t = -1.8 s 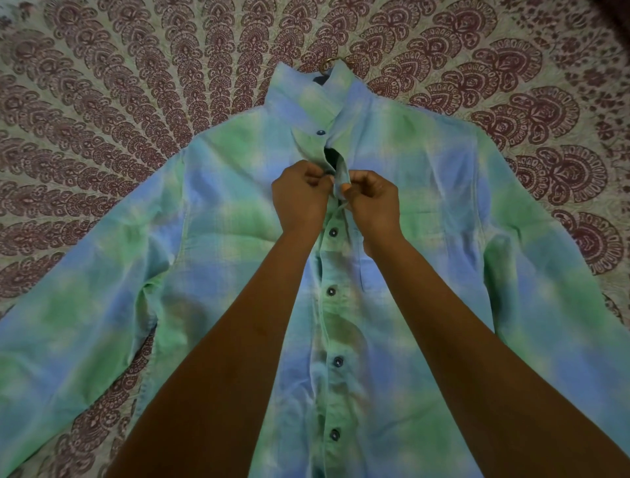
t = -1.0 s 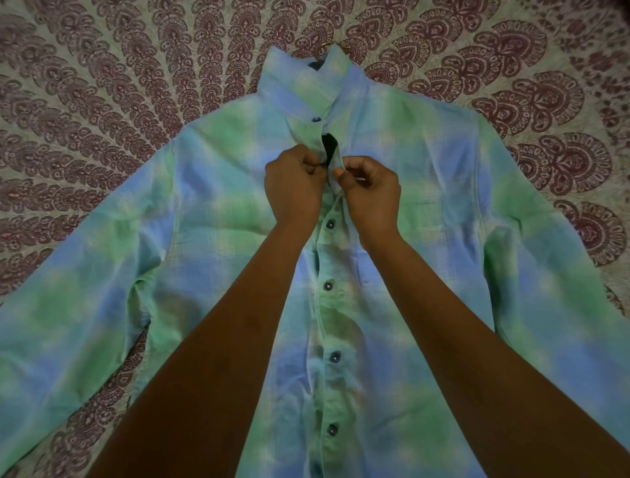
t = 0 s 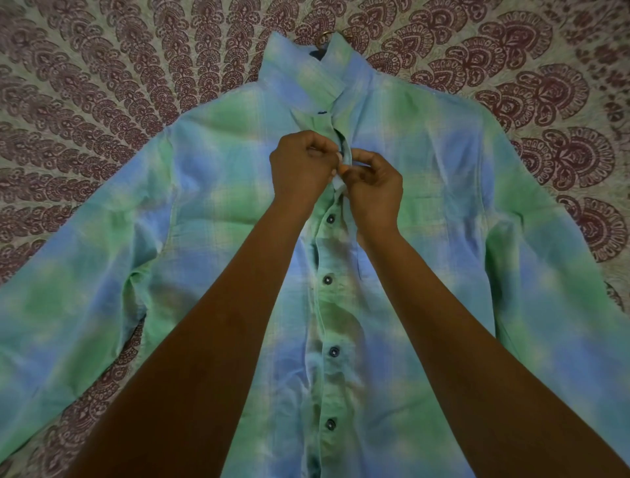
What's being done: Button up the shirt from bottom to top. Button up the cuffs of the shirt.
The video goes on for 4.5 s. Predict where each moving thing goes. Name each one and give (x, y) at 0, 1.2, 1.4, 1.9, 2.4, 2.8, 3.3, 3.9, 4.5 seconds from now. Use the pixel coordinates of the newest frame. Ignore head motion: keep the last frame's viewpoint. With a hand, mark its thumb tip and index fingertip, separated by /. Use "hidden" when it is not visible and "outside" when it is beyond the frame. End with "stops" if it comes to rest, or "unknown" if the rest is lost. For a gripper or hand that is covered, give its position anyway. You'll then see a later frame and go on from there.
green and blue plaid shirt: (327, 306) (327, 307) (326, 307) (327, 306) (325, 306) (323, 321) stops
left hand: (333, 157)/(339, 152) (325, 161)/(327, 164) (320, 163)/(324, 162) (317, 157)/(319, 153) (325, 166)/(318, 158) (336, 227)/(331, 209) outside outside outside
right hand: (344, 173)/(341, 160) (338, 174)/(333, 167) (332, 171)/(328, 166) (333, 165)/(326, 171) (338, 168)/(332, 179) (383, 244)/(385, 223) outside outside outside

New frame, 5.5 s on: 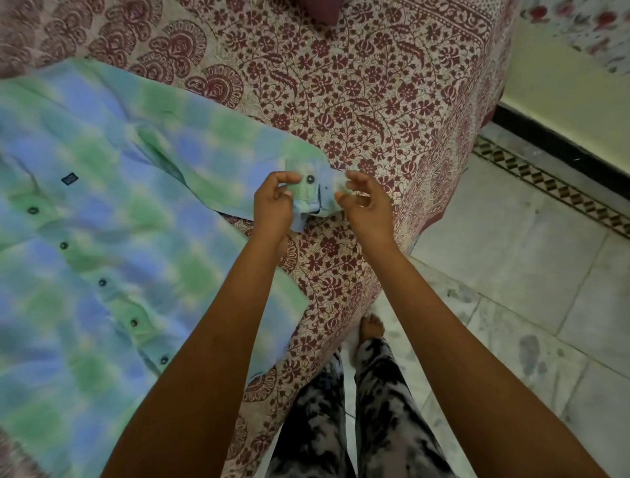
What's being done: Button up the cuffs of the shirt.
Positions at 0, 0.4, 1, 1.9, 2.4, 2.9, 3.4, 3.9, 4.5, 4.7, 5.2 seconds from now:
left hand: (285, 198)/(301, 181) (295, 208)/(289, 199) (292, 219)/(290, 218) (298, 216)/(296, 216) (293, 219)/(296, 220) (296, 219)/(300, 215) (304, 218)/(309, 221) (295, 217)/(299, 217) (300, 228)/(295, 218) (306, 246)/(318, 234) (278, 239)/(295, 235)
right hand: (338, 194)/(344, 176) (319, 215)/(326, 210) (317, 229)/(317, 230) (305, 225)/(304, 219) (304, 230)/(302, 225) (308, 221)/(308, 219) (307, 226)/(309, 225) (305, 225)/(303, 224) (312, 230)/(304, 229) (326, 197)/(331, 206) (415, 223)/(424, 212)

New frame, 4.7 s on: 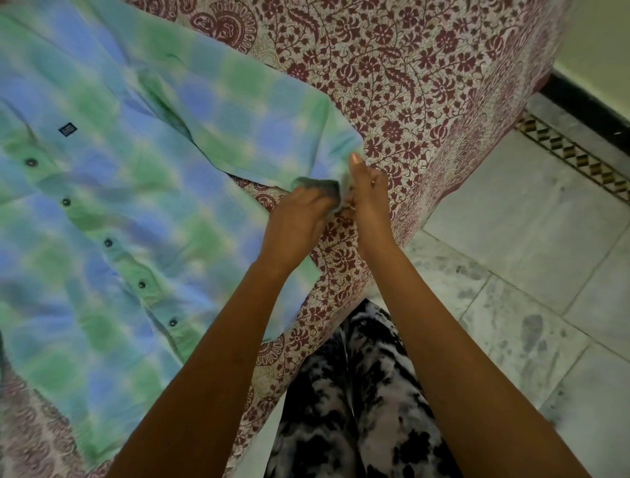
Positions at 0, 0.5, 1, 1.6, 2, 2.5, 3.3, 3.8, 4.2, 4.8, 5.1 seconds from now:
green and blue plaid shirt: (80, 225) (81, 225) (75, 217) (75, 217) (75, 217) (75, 217) (67, 224) (81, 240) (96, 230) (110, 222) (101, 229)
left hand: (322, 216)/(335, 203) (293, 206)/(311, 203) (251, 325)/(226, 281) outside outside outside outside outside outside outside outside
right hand: (348, 162)/(351, 172) (443, 196)/(454, 184) (354, 296)/(363, 248) outside outside outside outside outside outside outside outside

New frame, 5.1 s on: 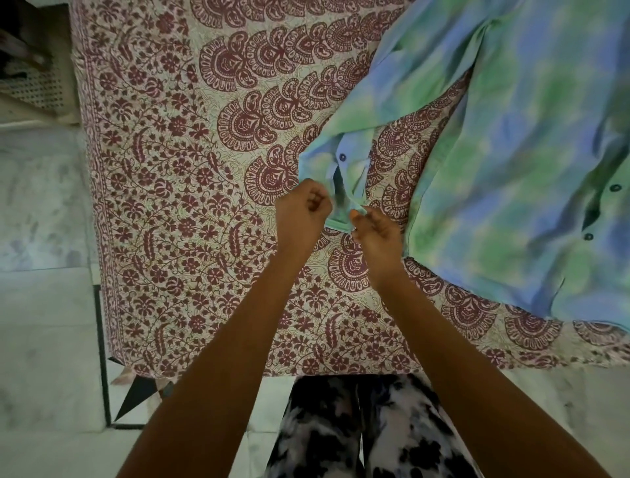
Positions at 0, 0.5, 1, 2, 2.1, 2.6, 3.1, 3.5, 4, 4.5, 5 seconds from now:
green and blue plaid shirt: (602, 114) (598, 119) (600, 123) (604, 126) (607, 127) (605, 132) (601, 134) (601, 138) (602, 139) (593, 129) (612, 109)
left hand: (324, 201)/(326, 198) (333, 207)/(333, 199) (358, 207)/(355, 202) (350, 205)/(347, 199) (347, 202)/(348, 196) (353, 205)/(357, 206) (349, 206)/(352, 206) (351, 205)/(353, 204) (358, 211)/(363, 209) (340, 204)/(340, 204) (321, 226)/(325, 212)
right hand: (352, 213)/(349, 213) (360, 215)/(359, 216) (366, 207)/(364, 203) (368, 213)/(359, 210) (362, 212)/(357, 211) (361, 210)/(360, 215) (361, 214)/(358, 217) (366, 211)/(361, 212) (364, 223)/(364, 220) (361, 225)/(358, 223) (338, 190)/(336, 190)

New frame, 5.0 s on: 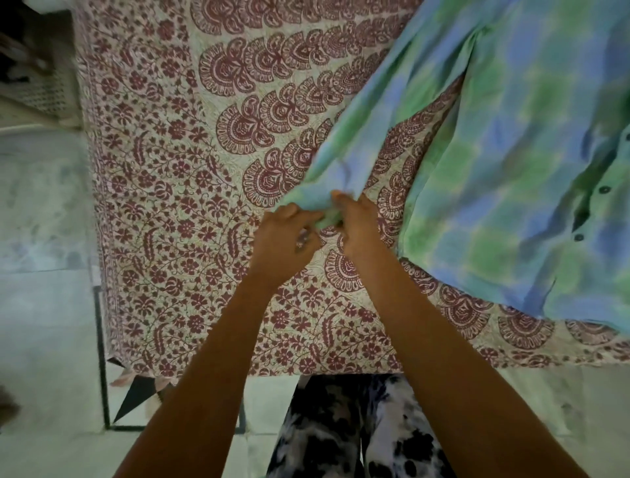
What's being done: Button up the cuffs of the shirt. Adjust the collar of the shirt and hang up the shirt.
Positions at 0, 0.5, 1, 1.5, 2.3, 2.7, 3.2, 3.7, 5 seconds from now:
green and blue plaid shirt: (600, 113) (626, 106) (624, 108) (611, 112) (611, 112) (611, 112) (571, 118) outside (600, 168)
left hand: (316, 227)/(321, 213) (313, 192)/(305, 189) (293, 203)/(284, 184) (459, 125)/(451, 84) outside outside outside outside outside
right hand: (333, 191)/(332, 191) (334, 232)/(339, 228) (345, 236)/(343, 233) (585, 155)/(566, 149) outside outside outside outside outside

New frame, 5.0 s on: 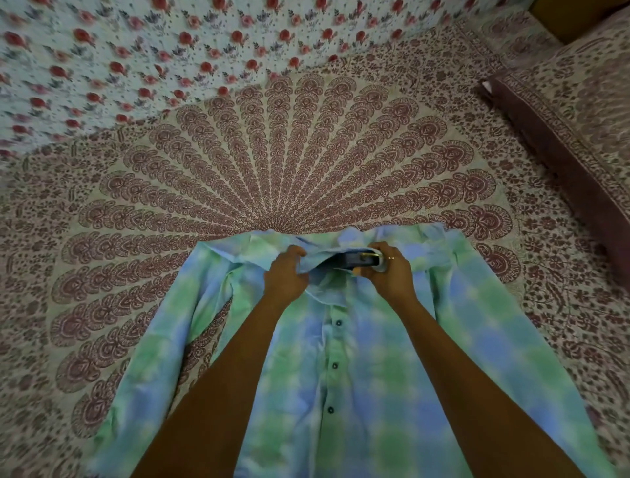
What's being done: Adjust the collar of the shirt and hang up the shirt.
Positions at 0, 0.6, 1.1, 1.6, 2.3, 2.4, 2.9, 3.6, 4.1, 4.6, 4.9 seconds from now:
black hanger with gold hook: (354, 260) (349, 248) (349, 249) (349, 255) (349, 257) (352, 258) (352, 258) (347, 265) stops
left hand: (311, 272)/(303, 256) (291, 258)/(292, 249) (286, 250)/(295, 251) (290, 266)/(291, 264) (330, 263)/(330, 244) (333, 263)/(334, 245) (333, 270)/(333, 251) (329, 271)/(328, 252) (327, 282)/(330, 261) (333, 271)/(335, 253) (338, 276)/(334, 263)
right hand: (359, 271)/(367, 254) (350, 257)/(359, 244) (346, 258)/(357, 242) (347, 263)/(357, 246) (389, 250)/(378, 251) (395, 254)/(382, 260) (392, 238)/(388, 240) (380, 253)/(376, 244) (356, 235)/(355, 251) (361, 235)/(355, 247) (351, 235)/(357, 247)

